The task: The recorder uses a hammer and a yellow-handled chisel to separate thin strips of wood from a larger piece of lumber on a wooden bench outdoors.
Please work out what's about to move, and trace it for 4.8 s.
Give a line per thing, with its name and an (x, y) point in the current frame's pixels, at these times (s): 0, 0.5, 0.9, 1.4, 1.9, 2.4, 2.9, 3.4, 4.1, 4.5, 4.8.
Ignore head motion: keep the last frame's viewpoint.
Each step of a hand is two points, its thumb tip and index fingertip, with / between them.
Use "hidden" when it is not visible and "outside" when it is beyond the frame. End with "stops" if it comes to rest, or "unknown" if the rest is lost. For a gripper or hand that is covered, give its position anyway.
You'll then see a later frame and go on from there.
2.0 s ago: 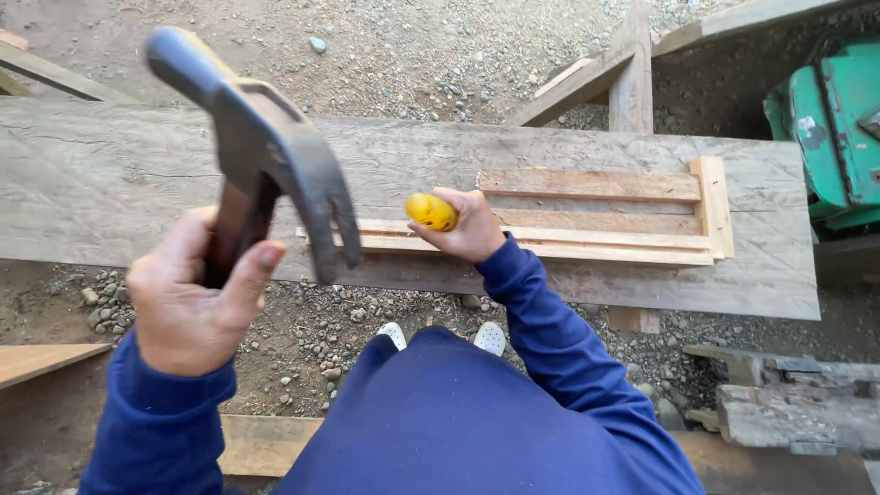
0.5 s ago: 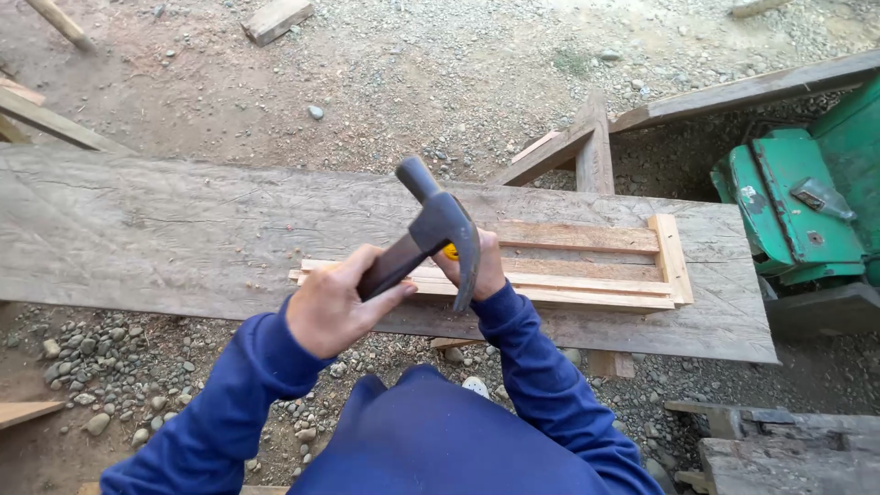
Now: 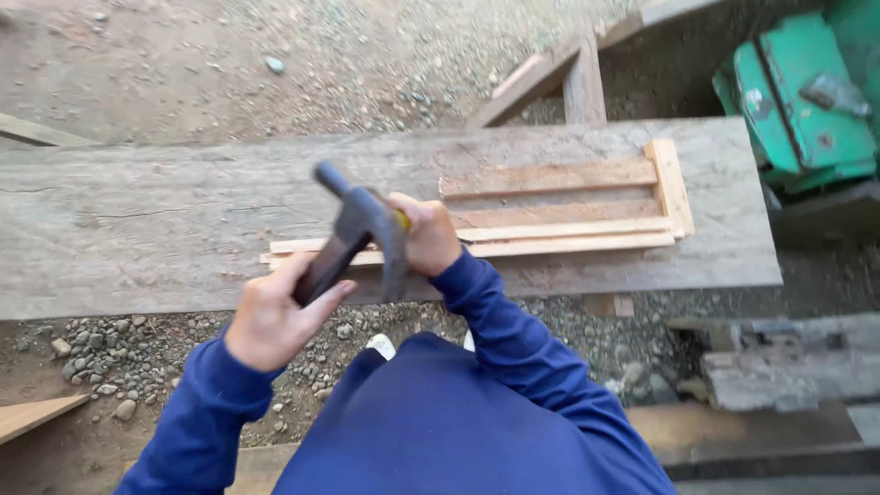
claw hammer: (344, 245) (283, 250) (258, 252) (268, 240) (276, 241) (402, 181) (501, 213) (495, 213) (503, 127) (508, 132) (475, 209)
yellow-handled chisel: (403, 221) (359, 227) (371, 213) (382, 225) (399, 227) (531, 205) (525, 228) (518, 223) (511, 212) stops
left hand: (349, 293)/(330, 267) (307, 284)/(295, 276) (281, 275)/(277, 270) (292, 260)/(284, 259) (300, 261)/(291, 256) (398, 223)/(373, 190) (471, 254)/(436, 210) (467, 257)/(435, 217) (480, 209)/(425, 161) (476, 211)/(430, 169) (447, 250)/(422, 217)
right hand: (373, 234)/(379, 207) (344, 236)/(355, 218) (365, 217)/(371, 204) (359, 231)/(369, 212) (370, 237)/(389, 217) (495, 192)/(511, 197) (490, 214)/(515, 190) (485, 209)/(498, 197) (474, 204)/(483, 198) (472, 200)/(479, 199) (477, 197)/(484, 196)

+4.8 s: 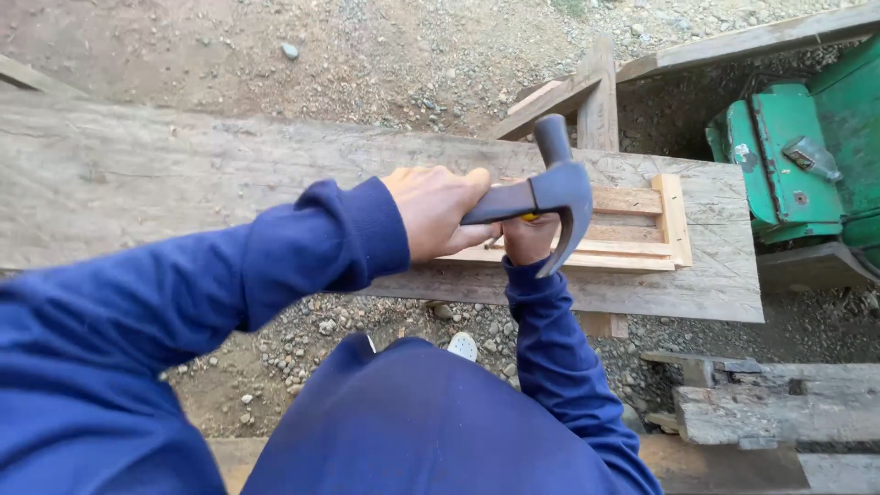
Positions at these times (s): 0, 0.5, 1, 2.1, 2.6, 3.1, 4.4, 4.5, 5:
claw hammer: (520, 199) (518, 190) (350, 244) (340, 260) stops
yellow-handled chisel: (529, 217) (530, 211) (504, 202) (387, 222) (464, 215) (594, 205) (610, 219) stops
left hand: (490, 234)/(467, 203) (491, 229)/(469, 197) (367, 269)/(342, 276) (353, 278)/(324, 285) (353, 271)/(325, 282) (351, 277)/(325, 285) stops
right hand: (501, 198)/(508, 197) (502, 194)/(510, 201) (475, 186)/(486, 196) (377, 227)/(387, 211) (451, 222)/(458, 200) (575, 185)/(583, 192) (621, 197)/(617, 210) stops

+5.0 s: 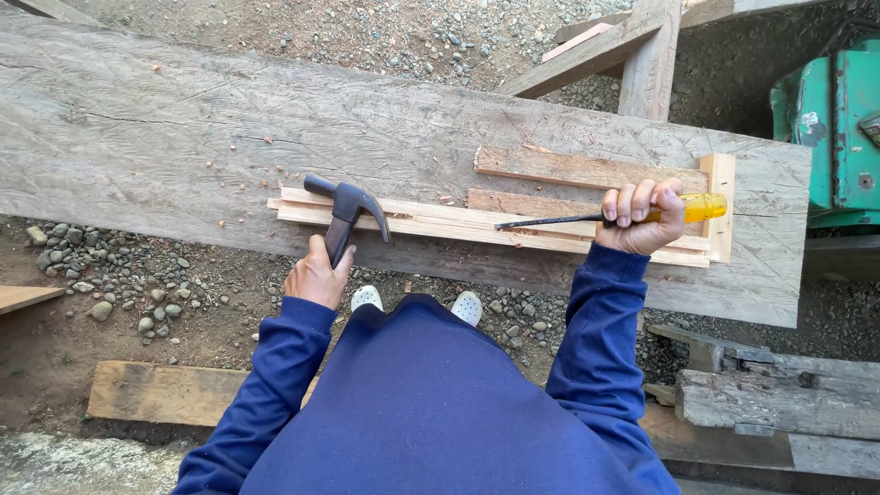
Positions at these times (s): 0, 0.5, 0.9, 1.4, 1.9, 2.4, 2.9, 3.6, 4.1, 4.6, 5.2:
claw hammer: (341, 223) (341, 219) (339, 140) (389, 109) (446, 97) (456, 128) (479, 176) (453, 132) (457, 133) (426, 82) (357, 25)
yellow-handled chisel: (652, 212) (634, 193) (543, 164) (520, 162) (537, 144) (495, 158) (509, 184) (494, 163) (491, 162) (499, 177) (480, 172)
left hand: (352, 248)/(324, 257) (352, 245)/(324, 254) (359, 181)/(324, 190) (398, 171)/(356, 170) (451, 170)/(393, 149) (457, 195)/(407, 169) (454, 232)/(413, 194) (447, 211)/(399, 174) (447, 216)/(387, 173) (429, 181)/(362, 143) (418, 150)/(352, 124)
right hand: (669, 187)/(662, 202) (610, 161)/(620, 174) (501, 153)/(524, 154) (466, 179)/(491, 157) (482, 156)/(504, 124) (460, 183)/(485, 185) (461, 180)/(481, 154) (459, 185)/(485, 187) (457, 182)/(476, 172) (446, 185)/(470, 187) (439, 188)/(457, 184)

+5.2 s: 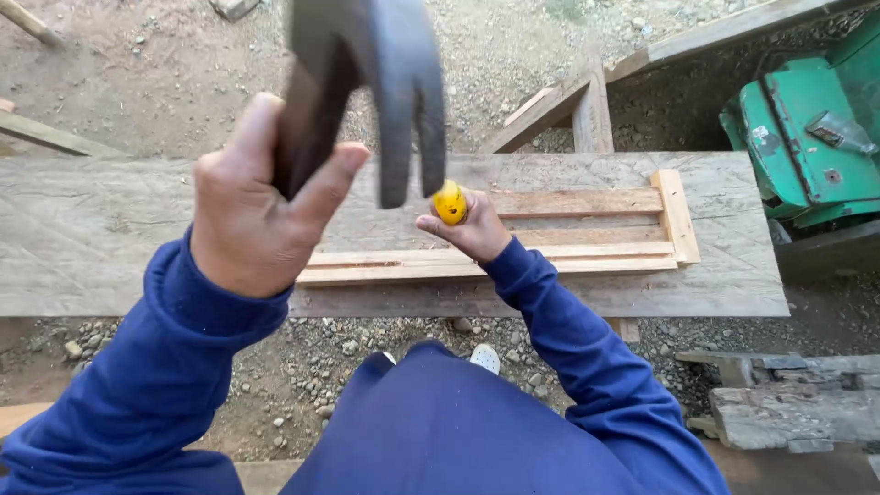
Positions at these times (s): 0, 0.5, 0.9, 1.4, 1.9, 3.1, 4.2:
claw hammer: (319, 96) (335, 144) (370, 213) (322, 263) (330, 275) stops
yellow-handled chisel: (451, 206) (455, 207) (441, 205) (400, 206) (377, 245) (561, 192) (551, 192)
left hand: (370, 166)/(326, 159) (368, 205)/(325, 191) (381, 255)/(353, 241) (341, 284)/(327, 302) (347, 293)/(323, 307) stops
right hand: (420, 224)/(435, 220) (425, 225)/(431, 216) (409, 224)/(419, 206) (379, 209)/(395, 192) (364, 254)/(376, 233) (546, 168)/(545, 185) (532, 171)/(535, 184)

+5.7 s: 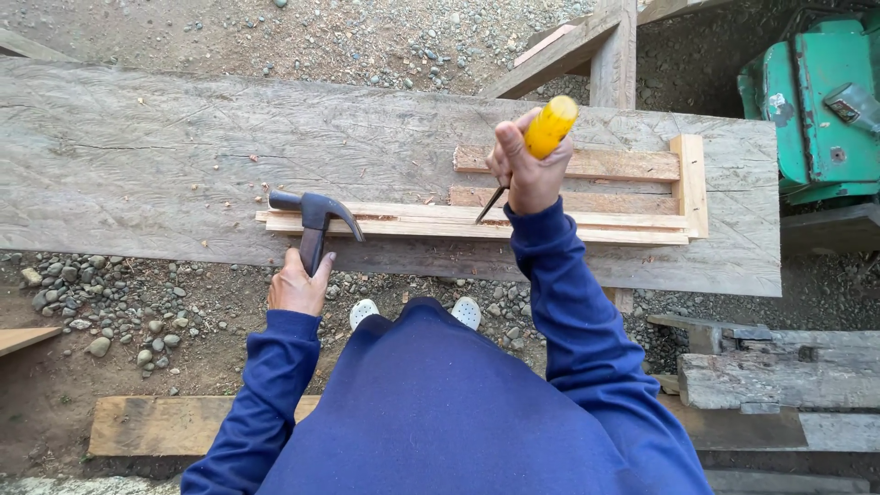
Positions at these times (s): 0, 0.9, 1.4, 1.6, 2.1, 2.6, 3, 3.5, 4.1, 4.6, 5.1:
claw hammer: (314, 234) (314, 234) (315, 233) (307, 231) (342, 179) (354, 187) (344, 205) (349, 202) (358, 200) stops
yellow-handled chisel: (538, 143) (552, 183) (529, 189) (528, 190) (516, 179) (557, 171) (606, 141) (614, 146) (625, 160) stops
left hand: (331, 254)/(306, 269) (332, 256)/(307, 269) (332, 256)/(307, 271) (326, 253)/(307, 269) (356, 229)/(328, 224) (372, 238)/(343, 237) (360, 253)/(341, 256) (363, 249)/(351, 255) (372, 246)/(361, 251) (374, 247)/(362, 253) (375, 248)/(360, 259)
right hand: (506, 127)/(511, 137) (518, 163)/(533, 169) (487, 173)/(506, 182) (484, 175)/(502, 184) (472, 171)/(491, 174) (523, 152)/(533, 160) (608, 107)/(592, 133) (630, 111)/(609, 136) (656, 125)/(627, 147) (662, 129)/(630, 150) (663, 130)/(631, 152)

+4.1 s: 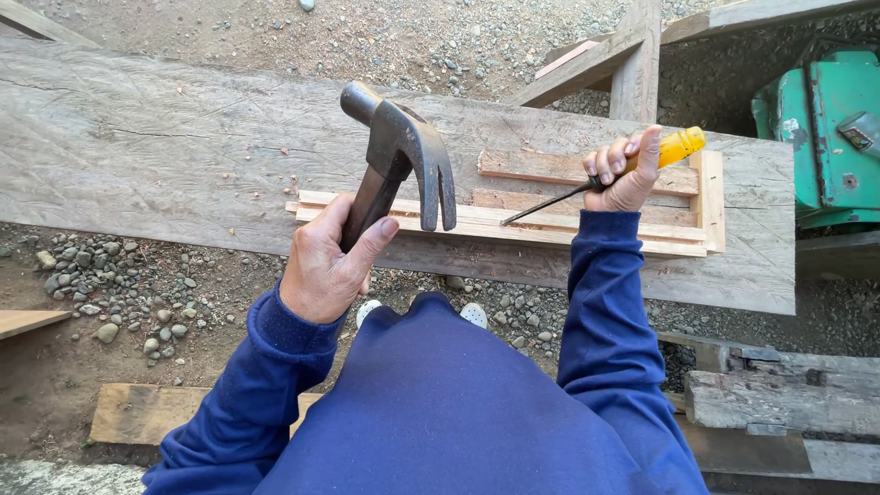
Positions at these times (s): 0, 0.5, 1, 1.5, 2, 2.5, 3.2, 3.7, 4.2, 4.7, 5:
claw hammer: (381, 179) (384, 179) (384, 184) (382, 185) (380, 186) (365, 202) (341, 210) (367, 166) (504, 118) (544, 159) (503, 200)
yellow-handled chisel: (633, 165) (634, 168) (635, 170) (635, 166) (638, 166) (639, 177) (622, 177) (585, 180) (522, 189) (513, 189) (510, 201)
left hand: (392, 224)/(380, 229) (394, 224)/(380, 232) (395, 226)/(377, 238) (392, 227)/(380, 233) (390, 228)/(378, 234) (377, 237)/(365, 241) (356, 232)/(345, 250) (376, 203)/(359, 204) (495, 189)/(464, 142) (533, 233)/(485, 193) (493, 239)/(454, 223)
right hand: (664, 133)/(635, 152) (669, 137)/(637, 157) (670, 138)/(638, 158) (670, 138)/(638, 158) (671, 138)/(638, 156) (658, 153)/(629, 170) (625, 152)/(610, 168) (559, 153)/(567, 163) (491, 176)/(504, 183) (480, 184)/(491, 178) (485, 181)/(502, 163)

